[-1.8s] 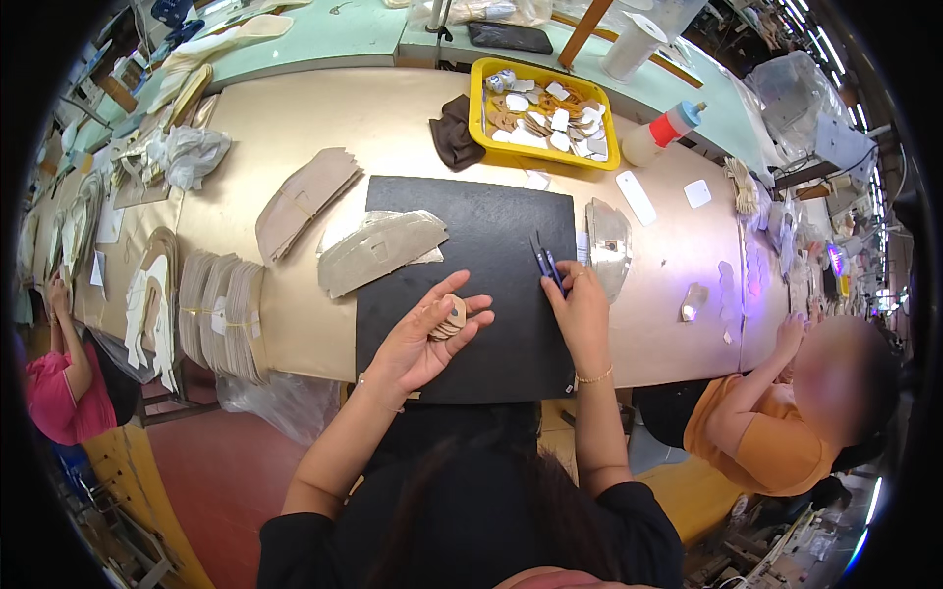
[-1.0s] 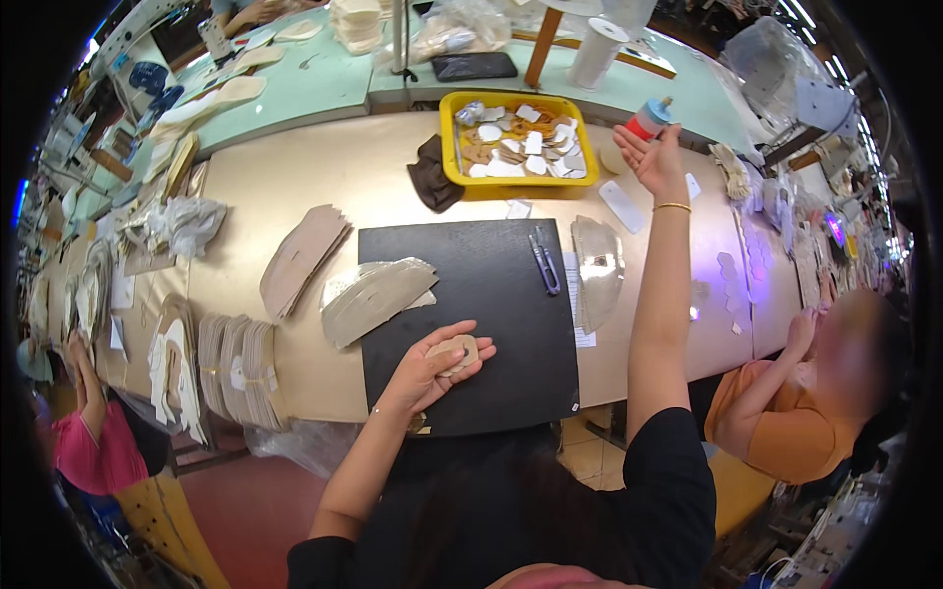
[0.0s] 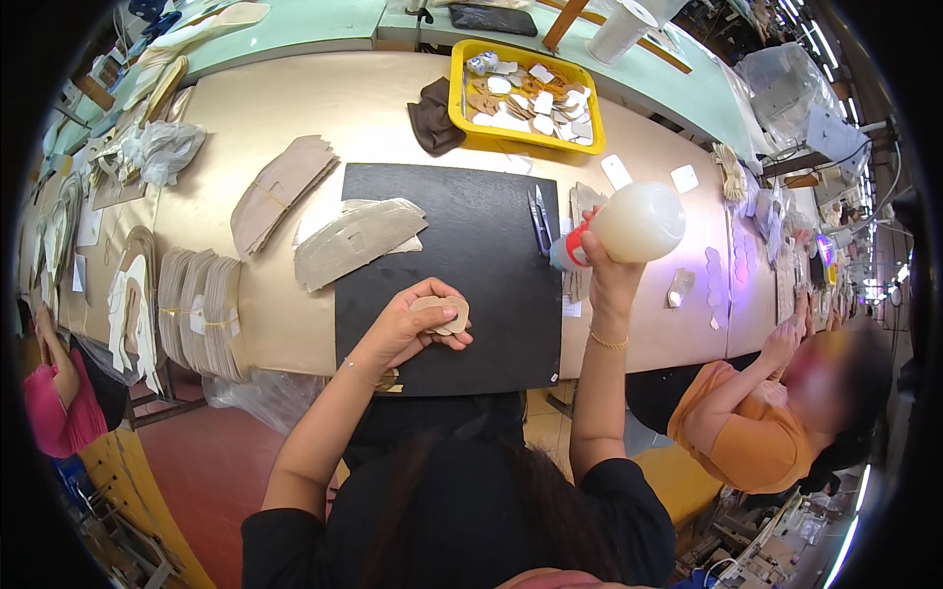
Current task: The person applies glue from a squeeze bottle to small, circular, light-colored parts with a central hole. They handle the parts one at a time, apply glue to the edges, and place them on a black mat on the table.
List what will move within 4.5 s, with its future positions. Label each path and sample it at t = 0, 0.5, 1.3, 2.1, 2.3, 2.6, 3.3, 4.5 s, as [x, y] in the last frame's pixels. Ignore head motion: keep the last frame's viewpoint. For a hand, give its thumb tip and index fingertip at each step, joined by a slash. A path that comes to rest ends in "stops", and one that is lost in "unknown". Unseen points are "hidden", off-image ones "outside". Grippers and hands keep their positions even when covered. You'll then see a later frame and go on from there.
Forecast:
glue squeeze bottle with red band: [619, 230] [628, 236] [621, 213] [624, 226] [623, 218] [621, 225] [651, 205] [592, 206]
stack of small tan holed parts: [441, 314] [440, 313] [442, 314] [445, 318] [448, 312] [443, 314] [435, 313] [448, 347]
small tan holed part: hidden hidden hidden hidden hidden [462, 312] [462, 312] [457, 349]
left hand: [453, 309]/[455, 301] [454, 309]/[457, 302] [459, 309]/[466, 302] [460, 313]/[469, 303] [463, 307]/[472, 299] [459, 305]/[470, 299] [458, 308]/[460, 299] [466, 299]/[493, 309]
right hand: [577, 233]/[607, 205] [588, 239]/[618, 216] [565, 220]/[592, 206] [573, 223]/[598, 214] [570, 215]/[595, 206] [571, 221]/[594, 210] [653, 201]/[636, 184] [640, 191]/[563, 180]

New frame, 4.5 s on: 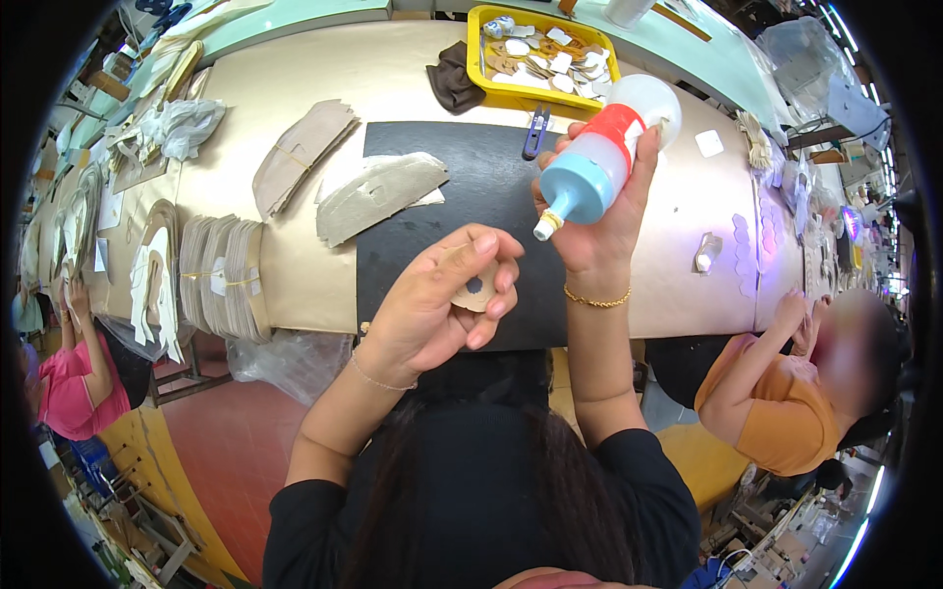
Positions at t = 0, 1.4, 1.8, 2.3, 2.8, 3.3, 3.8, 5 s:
glue squeeze bottle with red band: [611, 147] [627, 167] [640, 168] [653, 180] [663, 187] [650, 181] [639, 180] [616, 199]
stack of small tan holed parts: [467, 286] [467, 258] [486, 279] [494, 271] [471, 267] [470, 265] [449, 275] [433, 252]
small tan holed part: [476, 287] hidden hidden hidden hidden hidden hidden [460, 260]
left hand: [485, 234]/[513, 246] [536, 244]/[528, 246] [532, 253]/[534, 229] [520, 244]/[519, 237] [516, 267]/[491, 272] [504, 276]/[493, 253] [468, 267]/[472, 253] [458, 254]/[449, 249]
right hand: [660, 136]/[582, 125] [674, 160]/[604, 145] [683, 166]/[614, 144] [697, 179]/[651, 144] [706, 189]/[655, 155] [660, 180]/[626, 158] [575, 203]/[610, 168] [550, 214]/[604, 170]

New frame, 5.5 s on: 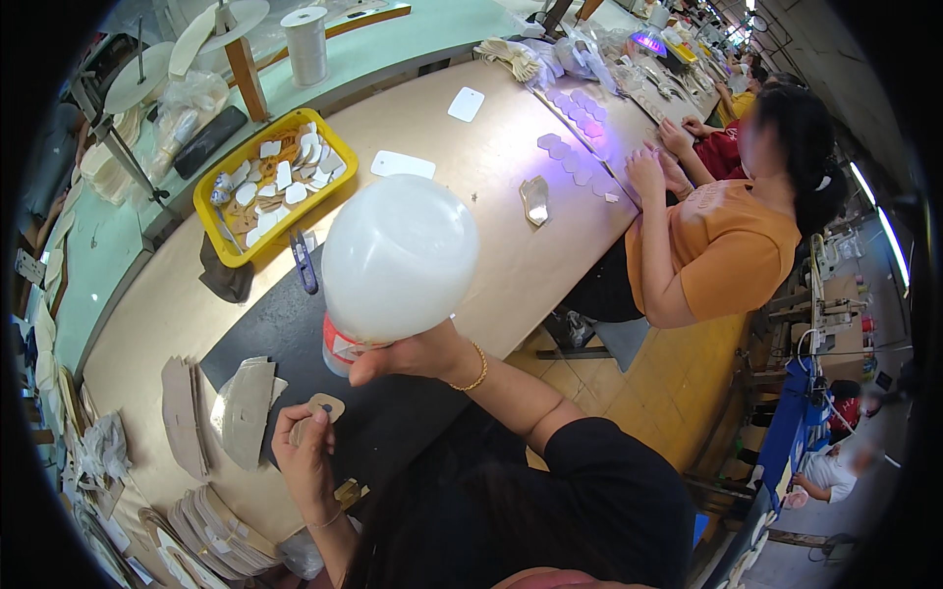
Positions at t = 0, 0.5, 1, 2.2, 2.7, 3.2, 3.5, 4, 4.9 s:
glue squeeze bottle with red band: [390, 272] [379, 268] [422, 264] [384, 312] [399, 309] [413, 313] [413, 336] [433, 270] [413, 310]
stack of small tan holed parts: [305, 428] [304, 431] [304, 419] [309, 416] [310, 417] [299, 414] [298, 413] [254, 329] [269, 391]
small tan holed part: [326, 408] [312, 407] [320, 398] [303, 424] [308, 427] [291, 416] [289, 419] [261, 328] [213, 373]
left hand: [321, 413]/[312, 410] [306, 415]/[300, 413] [319, 399]/[320, 395] [324, 394]/[328, 387] [328, 394]/[331, 389] [314, 387]/[316, 380] [310, 385]/[315, 378] [268, 319]/[264, 320] [286, 375]/[282, 364]
right hand: [346, 392]/[342, 294] [346, 371]/[338, 303] [361, 342]/[359, 269] [347, 389]/[336, 283] [360, 386]/[347, 272] [389, 394]/[357, 289] [390, 426]/[349, 314] [444, 321]/[390, 282] [385, 375]/[366, 250]

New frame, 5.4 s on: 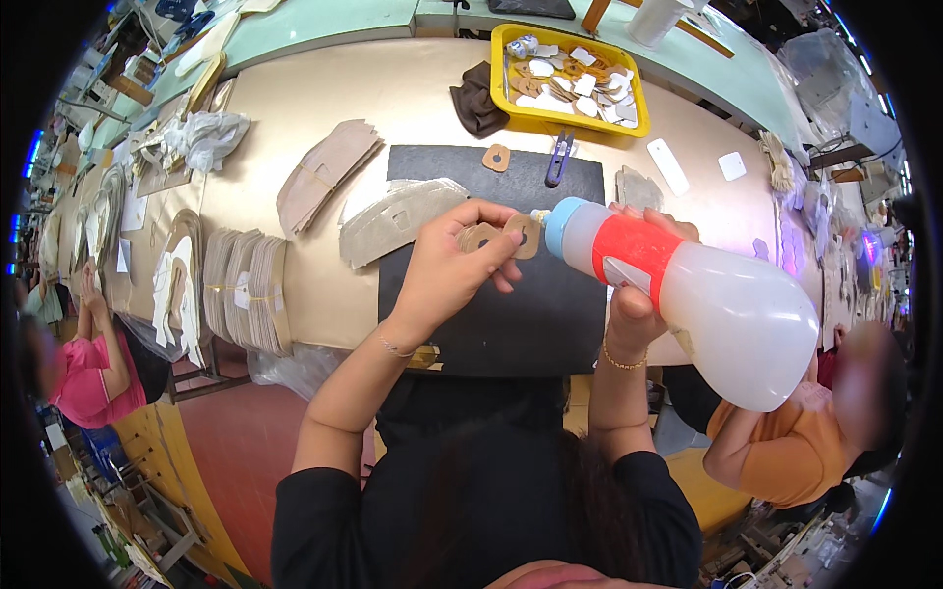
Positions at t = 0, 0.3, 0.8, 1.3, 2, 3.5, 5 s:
glue squeeze bottle with red band: [681, 287] [677, 285] [689, 300] [674, 292] [704, 283] [669, 279] [699, 262]
stack of small tan holed parts: [477, 239] [487, 244] [479, 235] [482, 237] [432, 140] [487, 220] [472, 212]
small tan holed part: [522, 236] [522, 241] [518, 231] [516, 232] [501, 156] stops
small tan holed part: hidden hidden hidden hidden hidden [520, 217] [496, 160]
left hand: [520, 233]/[519, 222] [527, 233]/[526, 226] [517, 226]/[515, 222] [520, 227]/[516, 224] [460, 129]/[454, 134] [516, 215]/[516, 213] [503, 206]/[509, 207]
right hand: [611, 312]/[649, 200] [615, 316]/[635, 206] [640, 343]/[656, 223] [626, 324]/[638, 219] [678, 311]/[673, 227] [619, 312]/[632, 203] [662, 283]/[672, 199]

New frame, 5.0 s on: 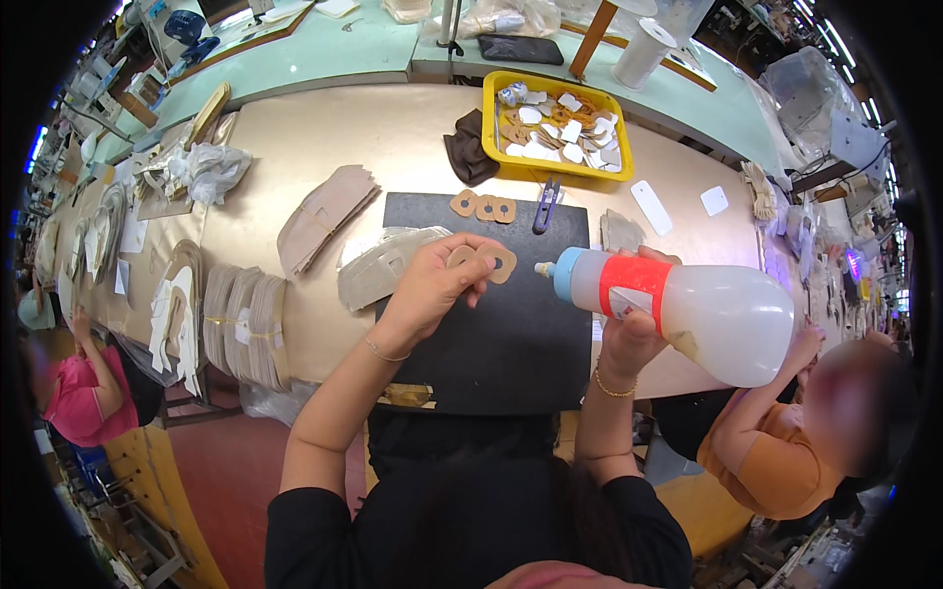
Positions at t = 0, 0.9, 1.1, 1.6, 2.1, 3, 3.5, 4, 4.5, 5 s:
glue squeeze bottle with red band: [673, 303] [691, 320] [701, 324] [704, 336] [695, 361] [583, 466] [639, 430] [656, 419] [659, 416] [661, 409]
stack of small tan holed parts: [464, 261] [467, 274] [467, 281] [470, 325] [466, 336] [474, 372] [465, 347] [467, 363] [470, 375] [478, 366]
small tan holed part: [497, 262] [505, 270] [510, 279] [522, 315] [524, 307] [526, 345] [520, 336] [522, 350] [523, 362] [533, 350]
left hand: [493, 255]/[499, 255] [499, 269]/[510, 258] [502, 277]/[513, 264] [515, 325]/[524, 293] [509, 331]/[516, 294] [504, 369]/[525, 326] [521, 358]/[524, 312] [522, 367]/[530, 327] [523, 367]/[531, 349] [527, 363]/[544, 328]
right hand: [637, 325]/[649, 244] [665, 347]/[671, 258] [684, 361]/[681, 264] [722, 401]/[684, 290] [694, 442]/[676, 314] [541, 398]/[552, 397] [587, 462]/[599, 362] [615, 461]/[620, 361] [620, 461]/[629, 357] [622, 455]/[630, 352]

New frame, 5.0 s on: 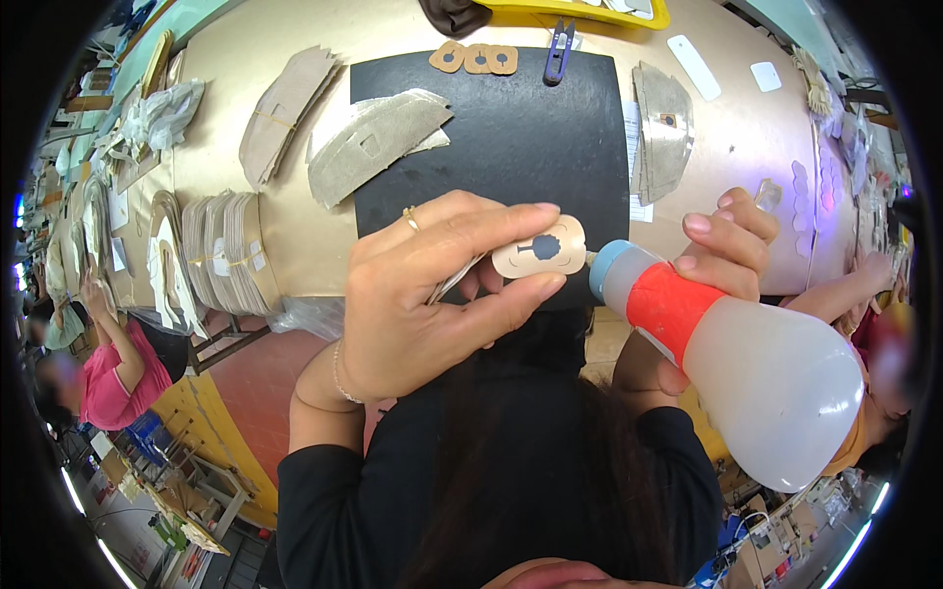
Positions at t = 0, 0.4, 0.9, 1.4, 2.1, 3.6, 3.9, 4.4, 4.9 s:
glue squeeze bottle with red band: [725, 350] [753, 325] [766, 316] [762, 300] [738, 295] [749, 292] [789, 287] [757, 269] [727, 252]
stack of small tan holed parts: [457, 277] [430, 68] outside [434, 139] [458, 180] [465, 186] [457, 198] [467, 195] [483, 198]
small tan holed part: [541, 247] [493, 62] hidden hidden hidden hidden hidden hidden hidden
left hand: [535, 266]/[556, 213] [491, 66]/[480, 48] outside [478, 132]/[474, 130] [506, 181]/[508, 172] [522, 198]/[517, 194] [514, 201]/[493, 202] [523, 203]/[496, 202] [532, 217]/[504, 213]
right hand: [664, 404]/[689, 256] [697, 386]/[726, 236] [711, 372]/[737, 232] [721, 377]/[745, 201] [669, 384]/[705, 170] [717, 397]/[690, 183] [776, 401]/[746, 204] [704, 380]/[709, 149] [648, 344]/[666, 134]

